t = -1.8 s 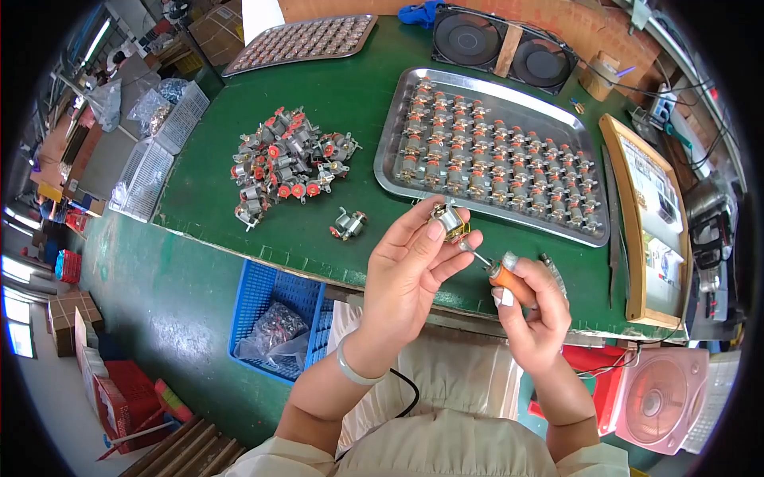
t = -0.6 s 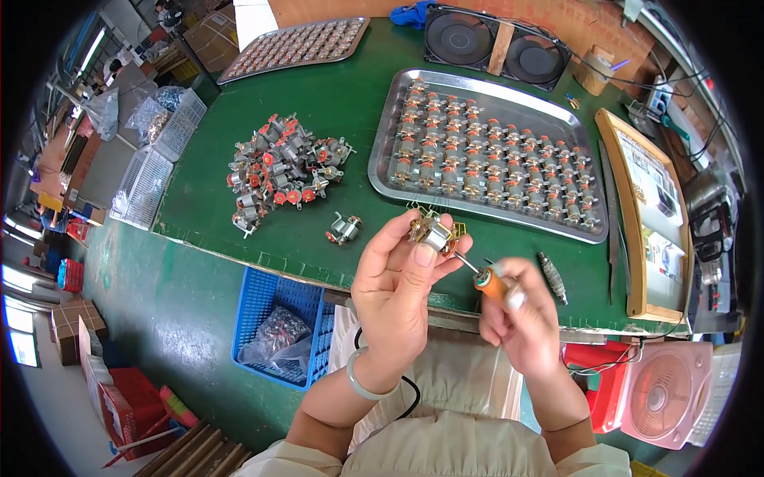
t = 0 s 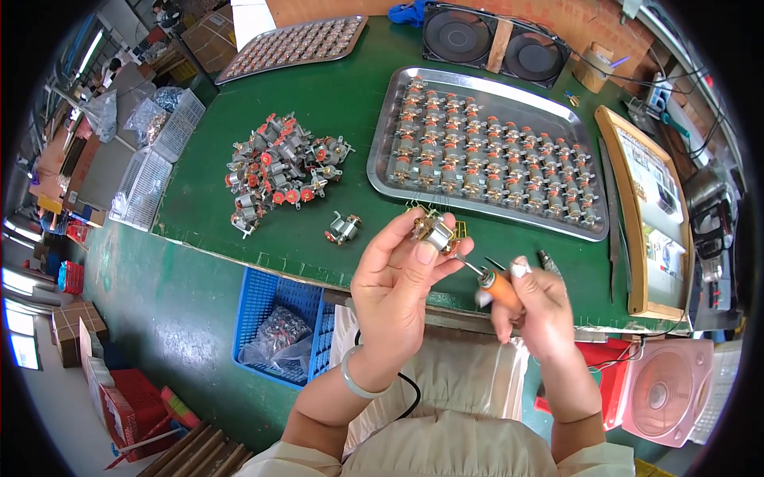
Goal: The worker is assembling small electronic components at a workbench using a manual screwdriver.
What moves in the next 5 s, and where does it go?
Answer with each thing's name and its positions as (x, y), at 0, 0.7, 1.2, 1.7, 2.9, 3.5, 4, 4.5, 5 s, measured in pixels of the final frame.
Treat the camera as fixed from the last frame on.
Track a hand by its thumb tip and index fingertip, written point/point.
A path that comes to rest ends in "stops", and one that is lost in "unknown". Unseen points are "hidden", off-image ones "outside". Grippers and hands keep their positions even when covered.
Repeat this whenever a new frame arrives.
orange-handled screwdriver: (499, 287) (516, 208) (504, 203) (508, 209) (507, 214) (512, 224) (534, 236) (542, 254) (560, 254)
small metal component with orange cap: (437, 234) (461, 260) (461, 262) (463, 263) (462, 260) (461, 259) (457, 253) (472, 264) (470, 263)
left hand: (426, 248)/(415, 206) (452, 274)/(458, 244) (455, 276)/(462, 248) (459, 277)/(464, 250) (458, 274)/(464, 248) (455, 273)/(462, 245) (441, 249)/(454, 223) (448, 248)/(468, 231) (447, 247)/(469, 232)
right hand: (522, 260)/(490, 298) (518, 223)/(526, 156) (519, 213)/(504, 160) (510, 214)/(507, 161) (495, 201)/(514, 197) (515, 228)/(519, 198) (525, 249)/(528, 222) (504, 251)/(497, 239) (536, 249)/(526, 242)

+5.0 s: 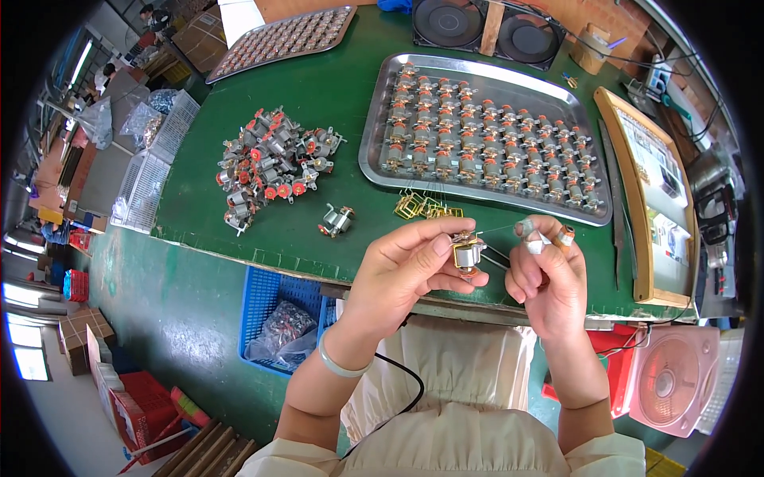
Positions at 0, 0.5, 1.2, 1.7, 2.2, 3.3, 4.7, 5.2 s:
orange-handled screwdriver: (561, 242) (544, 275) (530, 269) (514, 264) (517, 264) (517, 272) (507, 269) (537, 286)
small metal component with orange cap: (467, 253) (478, 258) (466, 249) (466, 246) (467, 239) (451, 220) (459, 224) (452, 228)
left hand: (441, 237)/(465, 220) (464, 261)/(473, 223) (441, 241)/(462, 216) (442, 239)/(454, 223) (451, 241)/(449, 225) (428, 226)/(434, 215) (458, 250)/(451, 214) (459, 251)/(454, 243)
right hand: (535, 237)/(524, 230) (501, 268)/(507, 240) (490, 272)/(496, 246) (479, 270)/(471, 243) (477, 263)/(469, 244) (523, 270)/(525, 242) (506, 269)/(517, 254) (504, 285)/(509, 259)

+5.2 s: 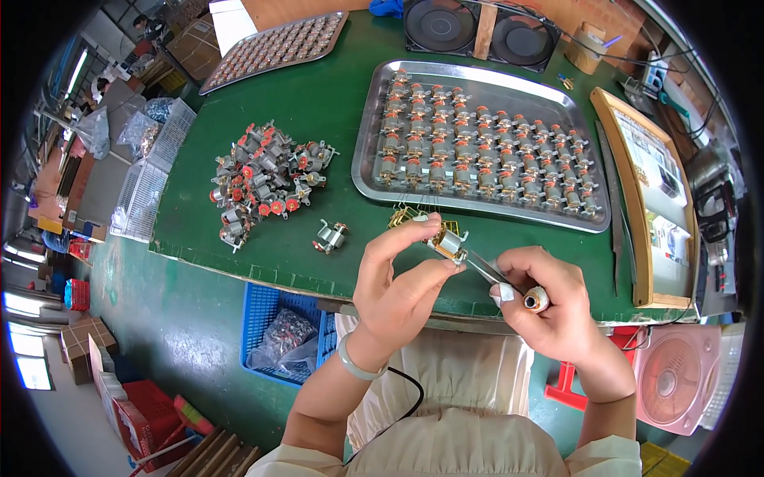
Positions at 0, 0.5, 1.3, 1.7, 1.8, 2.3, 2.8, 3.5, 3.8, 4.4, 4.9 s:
orange-handled screwdriver: (535, 299) (537, 271) (495, 244) (499, 98) (496, 101) (511, 114) (407, 239) (430, 249) (441, 280) (509, 208) (487, 250)
small metal component with orange cap: (448, 243) (447, 244) (457, 217) (483, 99) stops
small metal component with orange cap: (334, 238) (334, 238) (334, 238) (334, 238) (334, 238) (355, 241) (377, 244) (382, 248) (406, 248) (382, 232) (399, 242)
small metal component with orange cap: (325, 235) (325, 235) (325, 235) (325, 235) (325, 235) (341, 242) (359, 250) (367, 256) hidden hidden hidden
left hand: (455, 265)/(449, 260) (453, 266)/(449, 258) (459, 262)/(410, 206) (448, 256)/(413, 205) (445, 257)/(419, 210) (340, 266)/(350, 219) (373, 270)/(360, 219) (383, 258)/(372, 230) (400, 265)/(399, 225) (377, 244)/(368, 216) (386, 243)/(387, 229)
right hand: (501, 298)/(505, 273) (501, 287)/(497, 287) (497, 227)/(497, 208) (509, 103)/(498, 91) (506, 106)/(494, 93) (513, 120)/(493, 100) (397, 258)/(389, 226) (401, 266)/(402, 237) (431, 265)/(422, 239) (484, 223)/(478, 193) (482, 248)/(464, 201)

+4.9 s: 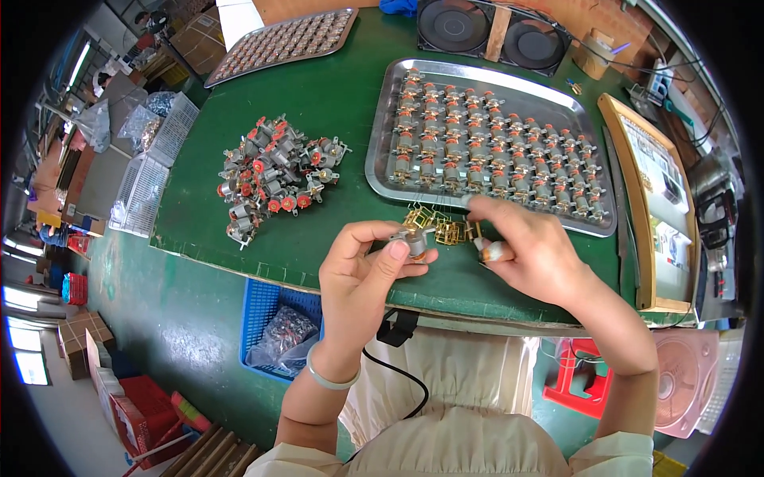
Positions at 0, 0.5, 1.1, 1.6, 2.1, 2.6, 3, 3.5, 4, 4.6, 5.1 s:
orange-handled screwdriver: (498, 252) (520, 232) (525, 246) (519, 243) (517, 239) (546, 258) (547, 278) (499, 277) (500, 272) (488, 281) (487, 284)
small metal component with orange cap: (413, 242) (458, 246) (465, 252) (465, 245) (467, 243) (463, 242) (443, 229) (432, 216) (433, 214) (430, 220) (426, 225)
small brass frame: (473, 230) (462, 233) (468, 248) (469, 241) (472, 239) (464, 238) (449, 234) (428, 213) (428, 211) (424, 218) (421, 224)
left hand: (401, 243)/(401, 228) (447, 245)/(445, 230) (453, 248)/(454, 233) (456, 243)/(456, 230) (456, 237)/(458, 228) (457, 251)/(450, 228) (434, 237)/(429, 198) (422, 228)/(411, 187) (423, 228)/(408, 188) unknown
right hand: (492, 249)/(478, 202) (484, 249)/(476, 202) (486, 262)/(490, 207) (484, 258)/(490, 203) (486, 256)/(486, 199) (503, 261)/(511, 205) (542, 276)/(531, 246) (488, 292)/(497, 252) (510, 279)/(503, 240) (504, 265)/(473, 283) (508, 248)/(477, 289)

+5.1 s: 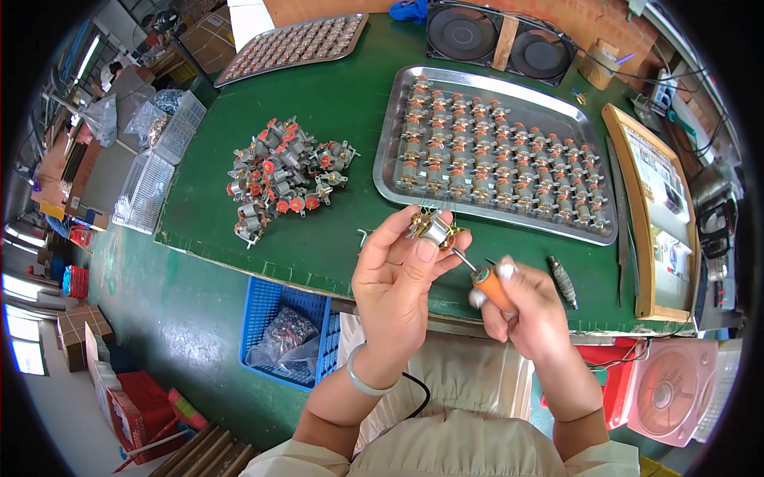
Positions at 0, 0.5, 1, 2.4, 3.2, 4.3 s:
orange-handled screwdriver: (492, 289) (558, 242) (528, 216) stops
small metal component with orange cap: (436, 229) (473, 267) (477, 268) (478, 265) stops
left hand: (429, 245)/(414, 203) (467, 281)/(471, 246) (469, 282)/(476, 253) (473, 276)/(478, 250) (479, 274)/(483, 247) (479, 272)/(480, 247)
right hand: (514, 254)/(482, 294) (544, 257)/(559, 206) (526, 228)/(537, 164) (537, 201)/(522, 150) (530, 194)/(530, 148) (533, 213)/(531, 173)

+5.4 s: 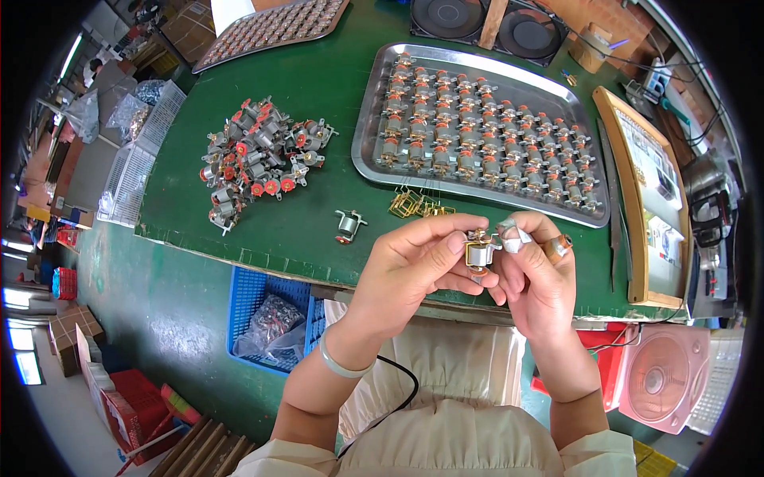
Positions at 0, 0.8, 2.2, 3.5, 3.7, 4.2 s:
orange-handled screwdriver: (555, 249) (563, 272) (501, 268) (530, 258) stops
small metal component with orange cap: (480, 252) (485, 253) (439, 199) (476, 233) stops
small brass frame: (477, 254) (483, 252) (445, 206) (471, 230) stops
left hand: (454, 233)/(477, 218) (475, 261)/(482, 218) (430, 206)/(427, 176) (457, 234)/(458, 219) (460, 235)/(456, 222) (459, 237)/(453, 223)
right hand: (515, 235)/(503, 225) (561, 238)/(532, 227) (488, 274)/(503, 243) (491, 256)/(483, 241) (488, 257)/(484, 235) (486, 261)/(491, 235)

